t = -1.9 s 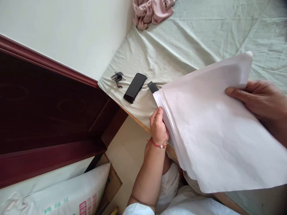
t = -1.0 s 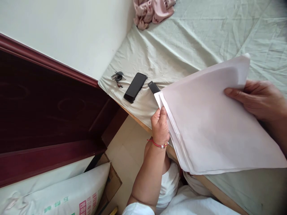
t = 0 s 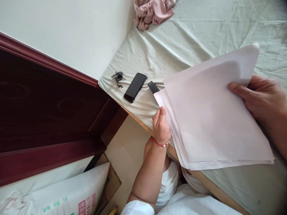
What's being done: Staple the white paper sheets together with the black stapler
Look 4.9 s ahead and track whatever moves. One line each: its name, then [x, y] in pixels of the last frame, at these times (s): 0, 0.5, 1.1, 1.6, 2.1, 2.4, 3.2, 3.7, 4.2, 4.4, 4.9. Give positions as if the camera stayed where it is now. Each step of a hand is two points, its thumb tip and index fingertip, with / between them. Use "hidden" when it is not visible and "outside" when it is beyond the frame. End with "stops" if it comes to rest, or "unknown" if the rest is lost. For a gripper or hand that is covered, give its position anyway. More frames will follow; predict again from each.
stack of white paper sheets: [213, 112] [213, 111] [213, 112] [212, 112] [209, 112] [210, 111] [210, 112] [209, 113] [207, 117] [209, 121] [209, 121]
right hand: [227, 86]/[227, 82] [228, 85]/[229, 81] [227, 86]/[226, 83] [225, 87]/[226, 85] [227, 86]/[229, 86] [226, 86]/[229, 88] [225, 87]/[228, 88] [233, 80]/[236, 84] [228, 88]/[233, 86] [227, 88]/[233, 86] [225, 89]/[230, 89]

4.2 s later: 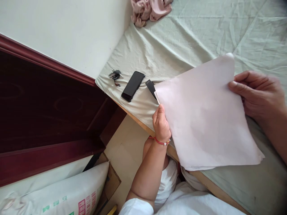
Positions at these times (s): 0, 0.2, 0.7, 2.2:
stack of white paper sheets: [205, 115] [207, 120] [207, 120] [179, 89]
left hand: [161, 103]/[165, 103] [160, 104]/[165, 103] [159, 103]/[165, 102] [139, 104]/[144, 96]
right hand: [227, 86]/[231, 84] [225, 86]/[232, 85] [223, 87]/[228, 87] [247, 76]/[219, 77]

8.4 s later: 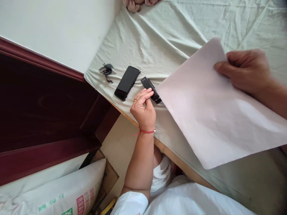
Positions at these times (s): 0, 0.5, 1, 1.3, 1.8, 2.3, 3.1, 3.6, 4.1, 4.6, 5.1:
stack of white paper sheets: [217, 105] [211, 110] [211, 98] [212, 97] [210, 100] [208, 101] [207, 96] [207, 96] [206, 95] [207, 96] [207, 102]
left hand: [146, 95]/[155, 93] [160, 99]/[165, 105] [162, 97]/[160, 96] [163, 97]/[159, 99] [149, 96]/[153, 96] [143, 98]/[147, 94] [147, 97]/[149, 97] [152, 97]/[154, 96] [149, 98]/[152, 94] [157, 96]/[155, 91] [161, 97]/[159, 91]
right hand: [216, 67]/[226, 74] [209, 69]/[209, 76] [208, 73]/[210, 70] [209, 71]/[211, 69] [209, 73]/[209, 72] [210, 73]/[209, 71] [214, 67]/[211, 57] [213, 66]/[211, 57] [213, 67]/[212, 58] [212, 67]/[211, 59] [212, 62]/[223, 60]

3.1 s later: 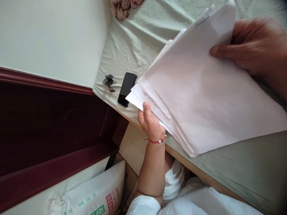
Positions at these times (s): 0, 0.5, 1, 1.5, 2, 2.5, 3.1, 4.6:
stack of white paper sheets: [207, 88] [207, 89] [206, 88] [207, 89] [207, 95] [208, 94] [209, 96] [164, 52]
left hand: [143, 101]/[146, 100] [148, 100]/[151, 98] [146, 101]/[149, 97] [152, 98]/[150, 93] [157, 99]/[154, 92] [166, 98]/[159, 92] [165, 98]/[156, 90] [137, 93]/[137, 86]
right hand: [210, 54]/[205, 43] [210, 53]/[205, 43] [209, 54]/[206, 44] [209, 54]/[206, 45] [207, 49]/[219, 44] [207, 50]/[219, 46] [210, 51]/[220, 46] [204, 73]/[198, 51]

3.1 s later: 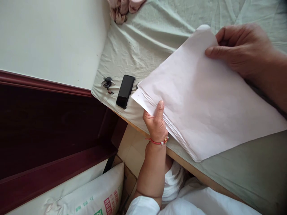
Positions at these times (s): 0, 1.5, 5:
stack of white paper sheets: [205, 97] [161, 56] [180, 58]
left hand: [162, 100]/[154, 92] [135, 95]/[135, 88] [143, 109]/[139, 104]
right hand: [206, 55]/[215, 50] [199, 76]/[193, 55] [201, 75]/[195, 59]

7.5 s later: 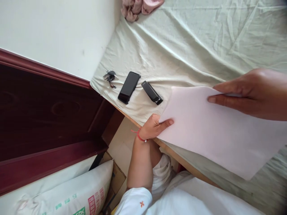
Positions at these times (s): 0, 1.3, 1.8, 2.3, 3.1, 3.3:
stack of white paper sheets: [220, 127] [204, 116] [214, 124] [212, 124] [210, 124] [209, 124]
left hand: [173, 121]/[169, 124] [161, 104]/[162, 108] [156, 102]/[154, 105] [153, 102]/[151, 97] [152, 103]/[150, 97] [154, 104]/[143, 97]

